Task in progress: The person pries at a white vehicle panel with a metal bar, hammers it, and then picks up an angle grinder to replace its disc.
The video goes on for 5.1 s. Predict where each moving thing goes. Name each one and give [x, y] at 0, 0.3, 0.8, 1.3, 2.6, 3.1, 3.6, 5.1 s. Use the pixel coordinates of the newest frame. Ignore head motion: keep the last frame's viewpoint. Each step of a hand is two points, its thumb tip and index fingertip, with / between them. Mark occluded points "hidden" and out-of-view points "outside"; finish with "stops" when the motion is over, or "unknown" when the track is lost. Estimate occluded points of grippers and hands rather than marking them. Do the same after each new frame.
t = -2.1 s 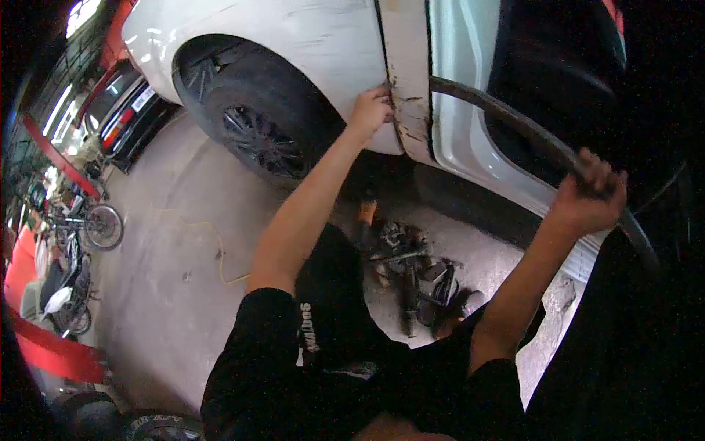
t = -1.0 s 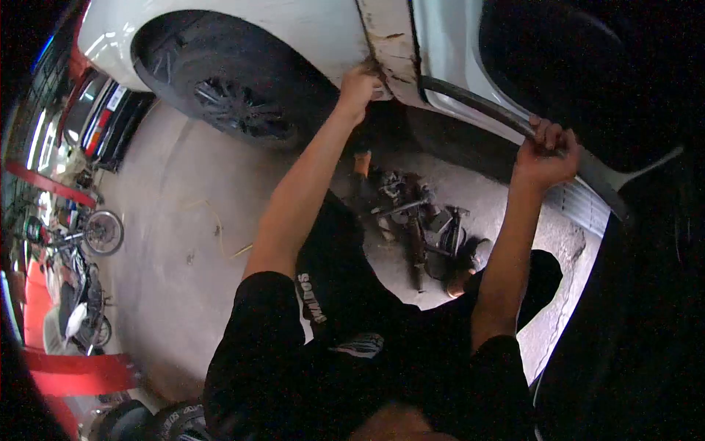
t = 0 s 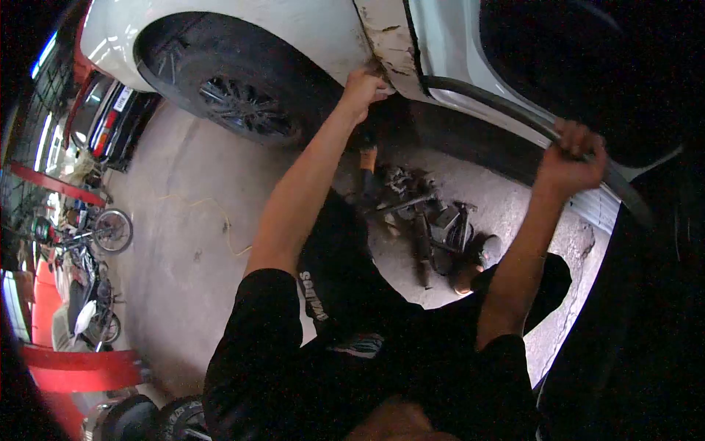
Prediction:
long curved metal pry bar: [545, 130] [543, 121] [542, 122] [549, 124] [530, 119] [551, 138] [550, 123] [556, 104]
left hand: [385, 76]/[388, 68] [384, 81]/[388, 73] [384, 77]/[386, 69] [385, 78]/[388, 70] [384, 82]/[388, 64] [385, 80]/[387, 69] [383, 80]/[385, 72] [378, 66]/[381, 55]
right hand: [589, 134]/[581, 147] [565, 106]/[554, 117] [567, 107]/[559, 123] [572, 112]/[560, 126] [585, 132]/[573, 141] [591, 149]/[582, 159] [594, 141]/[583, 150] [608, 108]/[597, 123]

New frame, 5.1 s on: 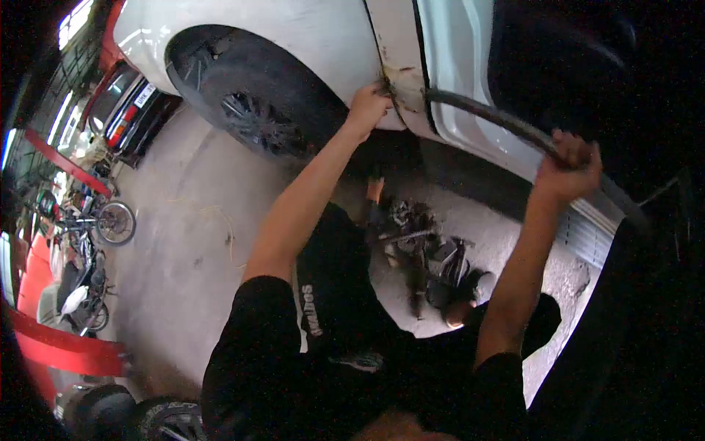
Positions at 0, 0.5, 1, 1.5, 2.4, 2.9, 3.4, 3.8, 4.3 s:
long curved metal pry bar: [548, 143] [556, 146] [547, 131] [529, 111] [454, 235] [419, 243] [430, 238] [441, 244] [438, 275]
left hand: [392, 103]/[396, 93] [394, 97]/[395, 83] [395, 102]/[396, 80] [394, 104]/[393, 85] [414, 108]/[387, 82] [397, 107]/[378, 86] [401, 106]/[378, 89] [408, 111]/[386, 94] [403, 103]/[379, 80]
right hand: [596, 145]/[584, 159] [610, 157]/[598, 170] [608, 152]/[593, 166] [599, 121]/[586, 133] [475, 221]/[475, 230] [440, 237]/[440, 244] [450, 242]/[451, 246] [458, 244]/[459, 245] [443, 268]/[444, 269]

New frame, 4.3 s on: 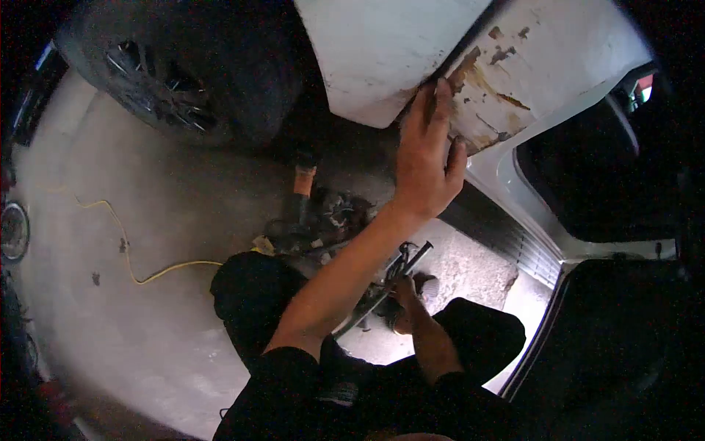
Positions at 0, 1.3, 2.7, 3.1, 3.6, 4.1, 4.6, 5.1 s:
long curved metal pry bar: [388, 289] [350, 287] hidden [355, 293] stops
small body hammer: hidden [418, 264] [412, 268] [533, 235] [463, 53] [472, 56] [529, 298] [553, 361]
left hand: [462, 141]/[438, 83] [441, 152]/[443, 126] [440, 140]/[416, 90] [460, 176]/[438, 122] [490, 204]/[478, 135] [488, 207]/[482, 133] [469, 145]/[456, 116] [487, 133]/[455, 124]
right hand: [390, 278]/[391, 279] [347, 284]/[349, 278] [418, 270]/[419, 272] [539, 265]/[548, 224] [450, 35]/[369, 38] [479, 48]/[417, 39] [540, 287]/[547, 259] [446, 294]/[445, 281]

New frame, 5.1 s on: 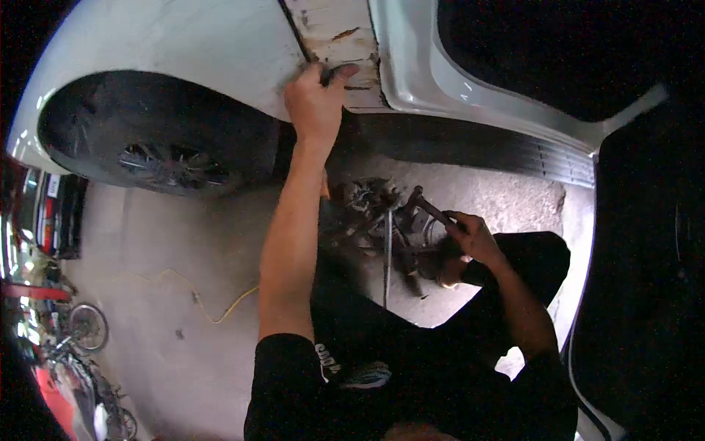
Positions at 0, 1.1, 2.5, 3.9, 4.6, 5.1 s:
small body hammer: [436, 213] [460, 227] [457, 229] [441, 263] [426, 244] [425, 242]
left hand: [354, 69]/[330, 80] [351, 47]/[322, 34] unknown
right hand: [449, 225]/[446, 214] [452, 232]/[451, 216] [459, 235]/[456, 223] [445, 270]/[439, 260] [418, 259]/[418, 254] [471, 206]/[469, 191]

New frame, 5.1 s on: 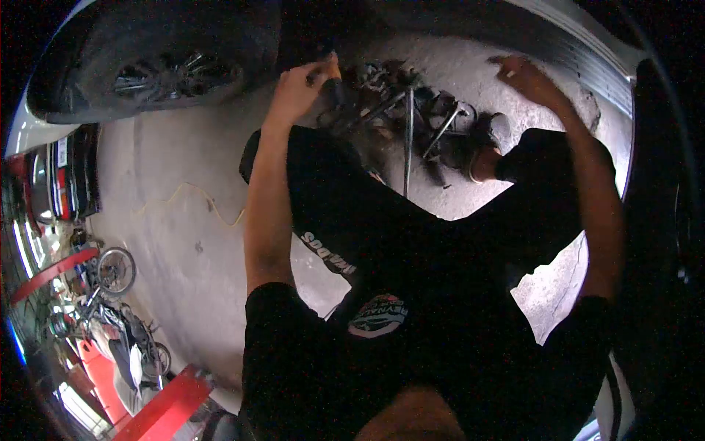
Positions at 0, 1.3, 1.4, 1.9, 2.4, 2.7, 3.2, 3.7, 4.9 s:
long curved metal pry bar: [409, 143] [409, 143] [409, 143] [409, 143] [409, 143] [409, 143] [408, 144] [432, 128] [477, 133]
small body hammer: [443, 129] [443, 129] [443, 129] [443, 129] [443, 129] [443, 129] [443, 129] [443, 129] [491, 110]
left hand: [329, 73]/[322, 61] [347, 77]/[344, 69] [344, 76]/[341, 66] [337, 81]/[330, 72] [343, 76]/[333, 65] [341, 77]/[333, 68] [320, 78]/[316, 65] [332, 72]/[328, 57] [333, 71]/[331, 59]
right hand: [499, 75]/[495, 60] [535, 52]/[530, 40] [532, 51]/[526, 39] [525, 52]/[523, 41] [528, 52]/[527, 44] [512, 59]/[508, 47] [408, 136]/[413, 115] [426, 120]/[444, 99] [479, 116]/[487, 102]

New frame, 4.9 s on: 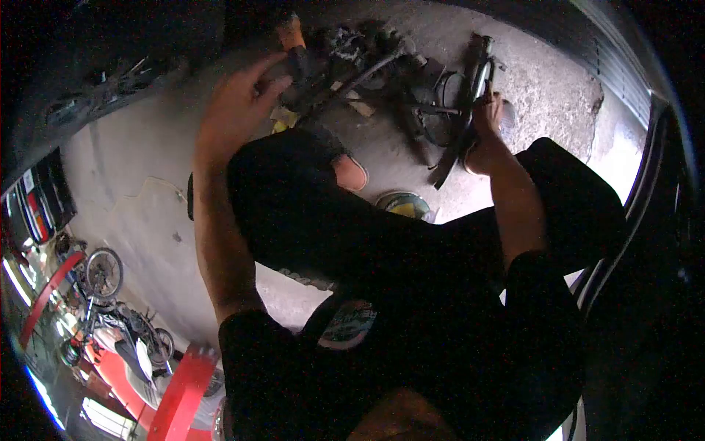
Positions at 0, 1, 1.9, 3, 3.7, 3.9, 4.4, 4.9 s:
long-handled hammer: [361, 77] [361, 77] [428, 78] [455, 82] stops
dark worn angle grinder: [412, 119] [412, 119] [412, 119] [412, 119] [404, 104] [402, 102] [398, 104] [403, 112]
yellow extension cord with socket: [182, 196] [182, 196] [182, 196] [182, 196] [182, 196] [199, 209] [193, 211] [188, 210]
left hand: [286, 80]/[281, 56] [271, 82]/[266, 57] [272, 84]/[269, 56] [180, 158]/[177, 144] [312, 124]/[300, 104] [301, 113]/[291, 95] [284, 116]/[271, 101] [296, 66]/[276, 63]
right hand: [474, 96]/[485, 81] [443, 89]/[447, 86] [432, 86]/[435, 86] [431, 111]/[429, 103] [414, 128]/[413, 102] [413, 127]/[402, 102] [407, 115]/[406, 87] [419, 135]/[415, 116]

